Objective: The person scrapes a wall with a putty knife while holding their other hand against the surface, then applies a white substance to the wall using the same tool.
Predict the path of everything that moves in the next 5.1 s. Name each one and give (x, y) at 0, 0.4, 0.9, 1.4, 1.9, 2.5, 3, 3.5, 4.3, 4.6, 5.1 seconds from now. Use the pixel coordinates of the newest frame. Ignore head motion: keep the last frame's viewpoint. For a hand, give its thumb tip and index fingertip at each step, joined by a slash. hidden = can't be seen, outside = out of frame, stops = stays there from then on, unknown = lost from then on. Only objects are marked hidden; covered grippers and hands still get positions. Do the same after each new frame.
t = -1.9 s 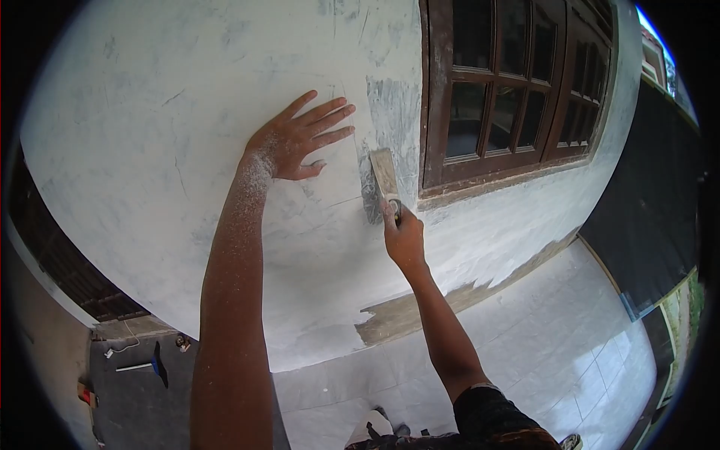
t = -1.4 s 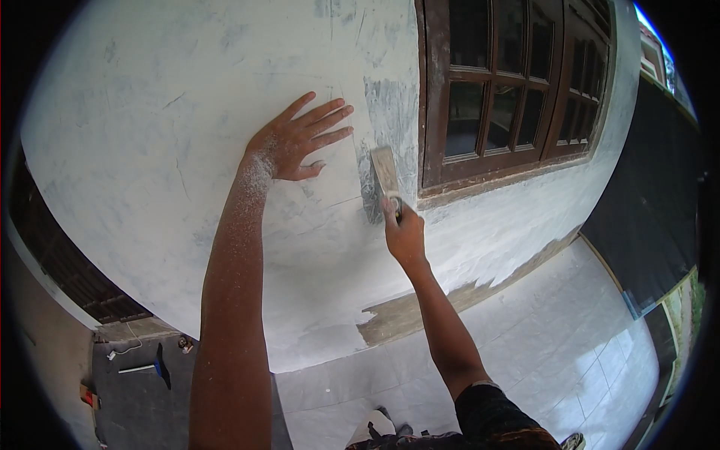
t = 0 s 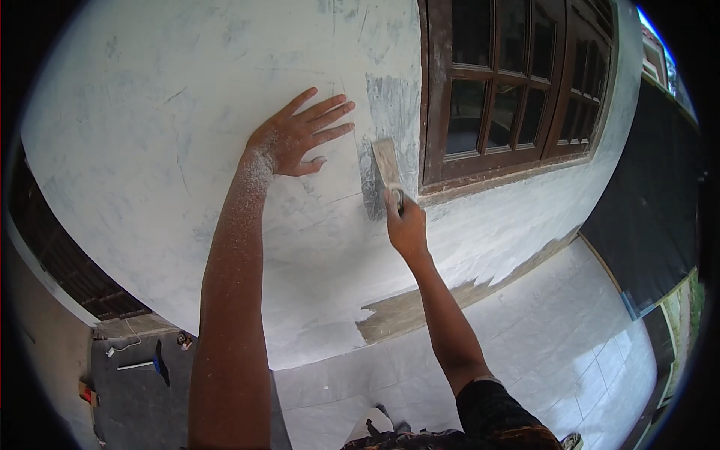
metal putty knife: (389, 172) (392, 177) (393, 176) (392, 174) (389, 168) (391, 169) (390, 176) (390, 176) (374, 165) (376, 177) (373, 161)
right hand: (386, 192)/(390, 205) (391, 198)/(395, 209) (391, 197)/(395, 207) (389, 194)/(394, 206) (387, 189)/(393, 200) (389, 190)/(394, 204) (389, 195)/(393, 207) (389, 197)/(393, 208) (369, 186)/(374, 201) (372, 197)/(377, 214) (369, 184)/(375, 199)

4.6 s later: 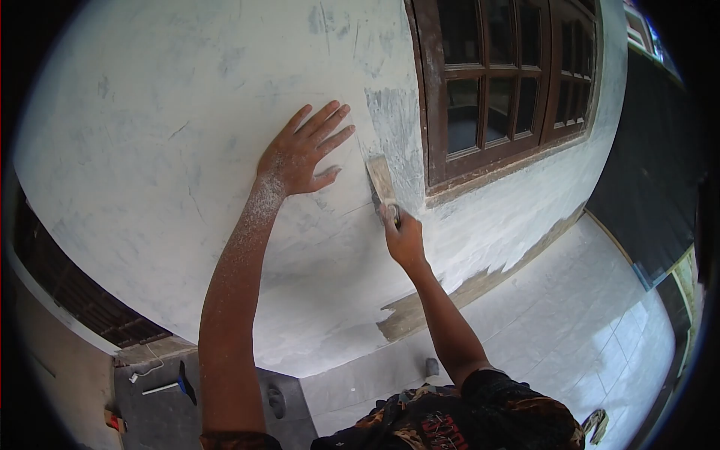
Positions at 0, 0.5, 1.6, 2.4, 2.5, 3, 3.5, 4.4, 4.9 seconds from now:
metal putty knife: (384, 186) (379, 171) (381, 170) (380, 167) (385, 182) (379, 175) (376, 167) (381, 188) (381, 166)
right hand: (383, 206)/(388, 221) (379, 194)/(385, 207) (381, 191)/(388, 208) (380, 189)/(384, 201) (384, 202)/(388, 212) (379, 196)/(385, 210) (376, 191)/(381, 202) (380, 203)/(384, 217) (379, 189)/(385, 203)

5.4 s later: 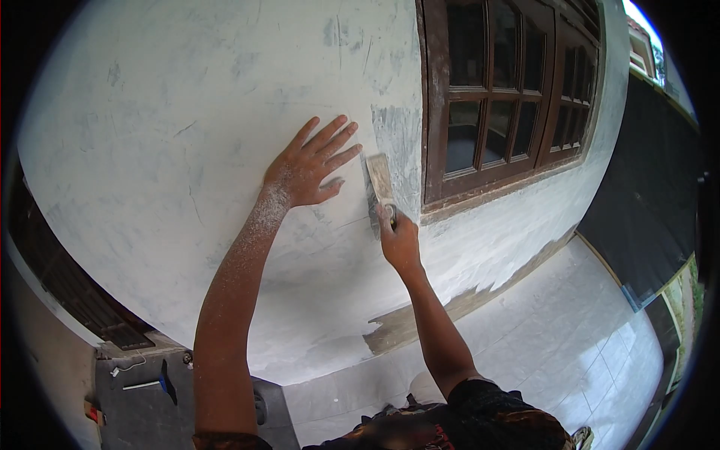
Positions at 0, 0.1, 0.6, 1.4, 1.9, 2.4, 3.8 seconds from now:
metal putty knife: (381, 186) (383, 203) (383, 187) (383, 182) (384, 187) (386, 198) (390, 198)
right hand: (378, 208)/(383, 220) (380, 221)/(384, 234) (382, 208)/(386, 225) (382, 204)/(387, 220) (382, 208)/(387, 221) (384, 217)/(389, 230) (387, 215)/(391, 226)

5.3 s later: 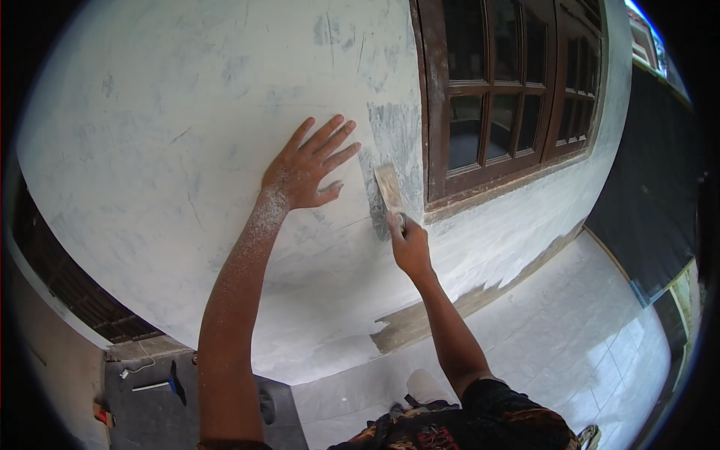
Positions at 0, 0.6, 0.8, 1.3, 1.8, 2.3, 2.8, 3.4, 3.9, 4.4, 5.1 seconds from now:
metal putty knife: (390, 195) (393, 185) (391, 180) (395, 188) (396, 194) (392, 173) (394, 197) (388, 176) (393, 190) (388, 168) (386, 176)
right hand: (388, 211)/(391, 223) (392, 206)/(398, 220) (392, 204)/(396, 216) (394, 210)/(400, 222) (395, 210)/(400, 224) (390, 198)/(398, 211) (392, 212)/(398, 222) (388, 200)/(395, 211) (390, 207)/(396, 221) (388, 195)/(396, 208) (384, 200)/(393, 215)

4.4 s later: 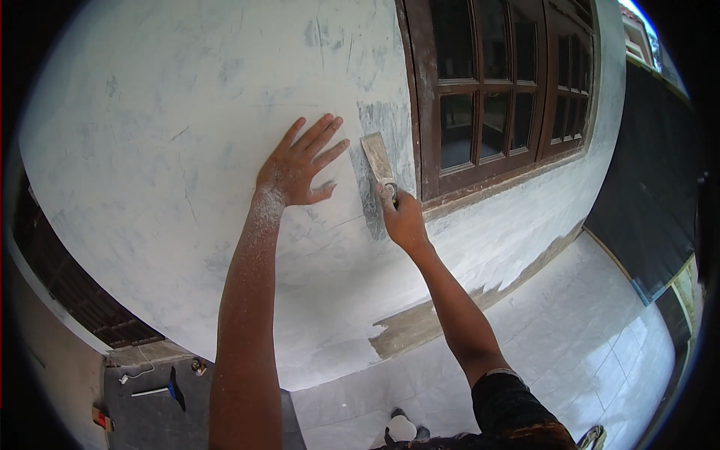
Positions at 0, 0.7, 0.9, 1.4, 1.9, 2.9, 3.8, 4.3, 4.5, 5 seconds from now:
metal putty knife: (379, 165) (377, 173) (377, 182) (376, 178) (371, 174) (367, 169) (371, 185) (367, 172) (370, 186) (365, 165)
right hand: (380, 191)/(388, 205) (376, 196)/(385, 212) (376, 201)/(384, 215) (376, 202)/(385, 217) (371, 197)/(381, 212) (367, 195)/(376, 209) (369, 203)/(376, 216) (367, 198)/(377, 212) (369, 205)/(377, 217) (365, 192)/(374, 207)

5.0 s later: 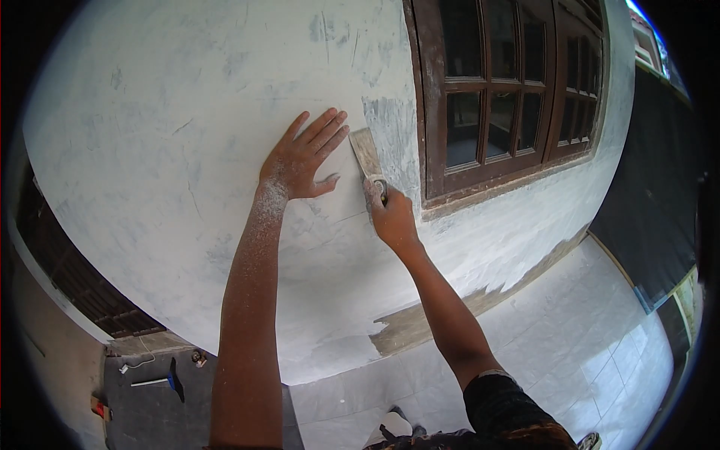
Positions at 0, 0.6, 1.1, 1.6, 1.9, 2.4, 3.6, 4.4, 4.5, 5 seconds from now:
metal putty knife: (369, 161) (376, 178) (371, 156) (375, 173) (374, 160) (382, 180) (382, 162) (381, 148) (381, 157) (382, 160)
right hand: (369, 188)/(377, 203) (373, 197)/(382, 214) (369, 182)/(379, 200) (372, 196)/(381, 210) (372, 185)/(380, 198) (378, 196)/(388, 214) (379, 186)/(389, 207) (379, 173)/(388, 196) (378, 180)/(388, 202) (380, 180)/(390, 201)

